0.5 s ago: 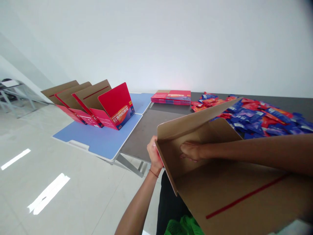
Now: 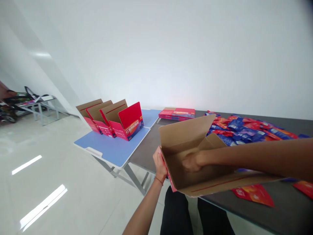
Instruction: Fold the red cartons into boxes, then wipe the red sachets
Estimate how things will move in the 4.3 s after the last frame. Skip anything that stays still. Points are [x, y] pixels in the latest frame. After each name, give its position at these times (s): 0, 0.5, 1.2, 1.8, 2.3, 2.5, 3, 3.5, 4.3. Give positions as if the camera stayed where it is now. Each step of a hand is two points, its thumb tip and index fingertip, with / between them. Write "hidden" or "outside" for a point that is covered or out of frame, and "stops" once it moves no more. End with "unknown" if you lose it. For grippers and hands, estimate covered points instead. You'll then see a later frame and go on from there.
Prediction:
red cardboard carton: [198, 160] [185, 156] [143, 133] [135, 129] [137, 127] [135, 127] [139, 126] [144, 125] [147, 121]
left hand: [162, 148]/[165, 156] [156, 149]/[163, 153] [135, 159]/[128, 148] [144, 144]/[130, 138] [145, 142]/[131, 136] [145, 144]/[133, 137] [146, 145]/[133, 137] [149, 143]/[136, 133] [148, 159]/[146, 150]

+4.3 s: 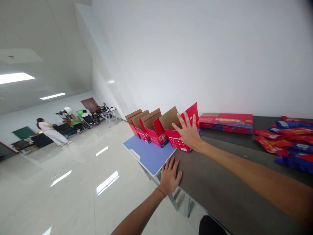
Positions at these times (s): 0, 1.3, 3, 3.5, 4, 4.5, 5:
red cardboard carton: [181, 131] [189, 100] [177, 114] stops
right hand: [180, 134]/[173, 123] [192, 92]/[192, 87] [173, 117]/[173, 117] [214, 155]/[213, 159] [223, 164]/[221, 168] [223, 165]/[222, 169] [233, 127]/[226, 119]

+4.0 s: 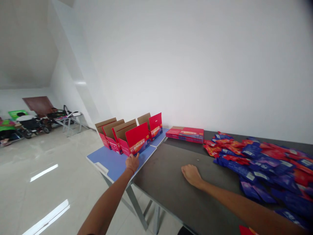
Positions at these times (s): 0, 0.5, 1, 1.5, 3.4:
red cardboard carton: [185, 132] [185, 132] [185, 132] [185, 131] [207, 169]
left hand: [137, 159]/[138, 155] [162, 167]/[163, 168] [162, 169]/[163, 173] [162, 170]/[162, 174] [161, 154]/[164, 156]
right hand: [184, 169]/[183, 173] [184, 170]/[184, 174] [192, 139]/[188, 133] [193, 142]/[187, 133] [259, 157]/[236, 157]

